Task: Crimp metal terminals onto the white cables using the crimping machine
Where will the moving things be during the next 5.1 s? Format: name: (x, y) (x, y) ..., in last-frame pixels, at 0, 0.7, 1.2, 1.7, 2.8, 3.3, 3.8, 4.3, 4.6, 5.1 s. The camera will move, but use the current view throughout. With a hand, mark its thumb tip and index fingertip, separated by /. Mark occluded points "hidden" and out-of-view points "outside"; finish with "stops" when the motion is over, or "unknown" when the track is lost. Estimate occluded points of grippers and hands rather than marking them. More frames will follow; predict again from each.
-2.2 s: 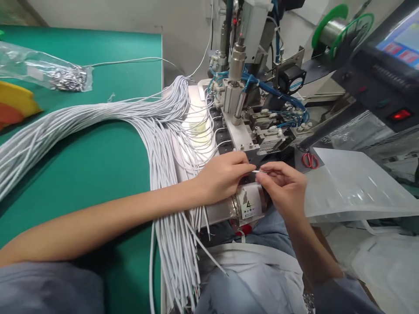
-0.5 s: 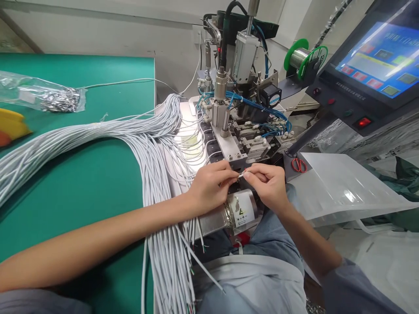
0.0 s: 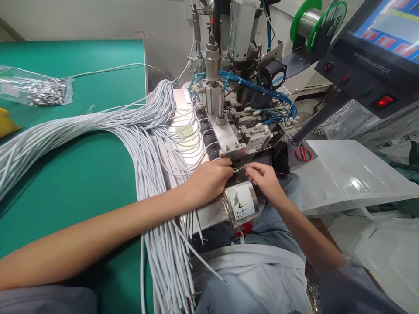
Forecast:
white cable: (236, 171) (236, 171) (236, 170) (235, 169) (226, 171) (212, 143) stops
white cable: hidden hidden hidden hidden hidden (199, 239) (244, 172) (240, 168) stops
left hand: (228, 174)/(229, 180) (225, 178)/(230, 175) (227, 179)/(230, 175) (226, 179)/(228, 178) (210, 178)/(213, 181) (216, 176)/(217, 181) (238, 174)/(244, 176) (235, 169)/(239, 172) (233, 169)/(239, 168) (235, 170)/(239, 173)
right hand: (246, 168)/(242, 171) (240, 169)/(241, 173) (238, 166)/(239, 170) (238, 168)/(243, 173) (259, 180)/(247, 179) (204, 237)/(201, 229) (248, 174)/(250, 164) (242, 168)/(235, 166) stops

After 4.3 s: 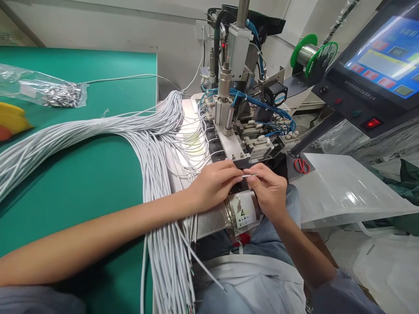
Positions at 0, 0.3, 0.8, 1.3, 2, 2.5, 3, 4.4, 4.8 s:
white cable: (245, 176) (245, 173) (244, 175) (242, 177) (243, 179) (239, 179) (240, 178) (238, 179) (224, 168)
left hand: (240, 177)/(243, 180) (239, 176)/(244, 176) (241, 178)/(244, 180) (243, 179)/(244, 184) (239, 183)/(236, 188) (226, 185)/(233, 182) (229, 185)/(234, 182) (223, 186)/(227, 186) (211, 178)/(214, 183)
right hand: (247, 176)/(240, 174) (249, 173)/(244, 173) (248, 174)/(242, 175) (246, 174)/(241, 179) (245, 176)/(242, 179) (244, 175)/(244, 181) (244, 176)/(243, 181) (242, 176)/(248, 184) (258, 203)/(255, 204)

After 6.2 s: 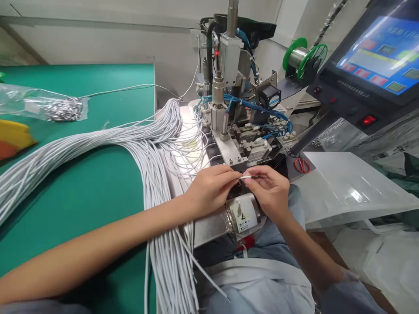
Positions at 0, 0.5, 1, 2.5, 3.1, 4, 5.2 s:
white cable: (245, 177) (244, 175) (240, 177) (240, 182) (239, 184) (224, 172) hidden
left hand: (237, 180)/(243, 178) (235, 179)/(242, 177) (237, 180)/(238, 182) (224, 191)/(236, 186) (226, 190)/(234, 186) (206, 184)/(210, 186) (245, 190)/(246, 190)
right hand: (245, 179)/(246, 174) (247, 177)/(240, 174) (245, 177)/(240, 181) (243, 181)/(244, 186) (242, 179)/(243, 183) (242, 218)/(240, 224) (248, 190)/(252, 185)

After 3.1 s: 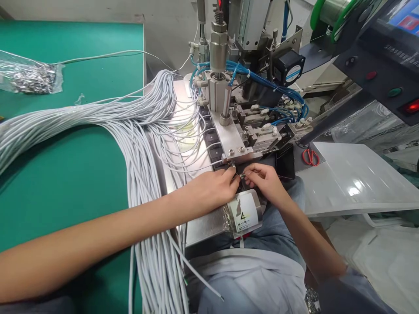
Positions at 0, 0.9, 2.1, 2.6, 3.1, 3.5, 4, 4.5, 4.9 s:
white cable: (240, 177) (223, 163) hidden (214, 144) stops
white cable: hidden hidden (247, 188) (247, 177) (245, 177) (244, 179) (244, 178) (240, 175) (241, 176)
left hand: (224, 184)/(233, 179) (202, 176)/(207, 178) (247, 189)/(248, 188) (234, 184)/(241, 182) (238, 181)/(243, 182) (238, 180)/(242, 185) (237, 179)/(238, 180) (221, 182)/(230, 178) (223, 182)/(234, 176)
right hand: (244, 172)/(244, 176) (241, 219)/(238, 225) (251, 189)/(256, 183) (252, 179)/(251, 176) (252, 177)/(245, 178) (246, 176)/(241, 177) (247, 175)/(244, 181) (247, 172)/(245, 176) (246, 175)/(247, 180)

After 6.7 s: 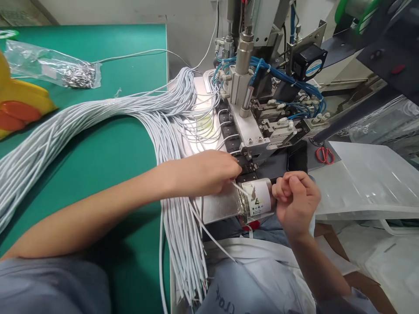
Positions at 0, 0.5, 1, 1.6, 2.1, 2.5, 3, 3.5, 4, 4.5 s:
white cable: (236, 185) (262, 179) (258, 161) (258, 158) (258, 160) stops
left hand: (225, 178)/(226, 186) (255, 175)/(250, 181) (254, 162)/(258, 167) (253, 160)/(254, 163) (249, 157)/(252, 161) (251, 165)/(252, 166) (239, 171)/(249, 165) (242, 169)/(249, 168) stops
right hand: (290, 176)/(283, 182) (274, 173)/(269, 170) (265, 163)/(260, 162) (259, 160)/(256, 166) (259, 163)/(257, 167) (260, 161)/(256, 163) (260, 162)/(259, 168) stops

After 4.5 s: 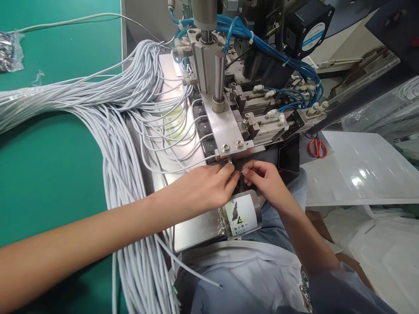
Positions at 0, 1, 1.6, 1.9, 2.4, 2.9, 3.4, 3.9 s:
white cable: (240, 173) (224, 167) (207, 136) stops
white cable: hidden hidden (190, 239) (195, 252) (247, 187) (246, 183) (241, 180) (240, 183)
left hand: (222, 180)/(234, 173) (206, 178)/(205, 185) (220, 194)/(221, 201) (247, 223)/(240, 217) (236, 195)/(244, 187) (235, 186)/(249, 181) (233, 185)/(240, 189) (233, 185)/(235, 191)
right hand: (242, 169)/(243, 176) (259, 185)/(253, 191) (201, 261)/(186, 252) (208, 264)/(195, 269) (248, 198)/(248, 188) (249, 185)/(242, 186) (244, 180)/(236, 180) (246, 180)/(239, 183)

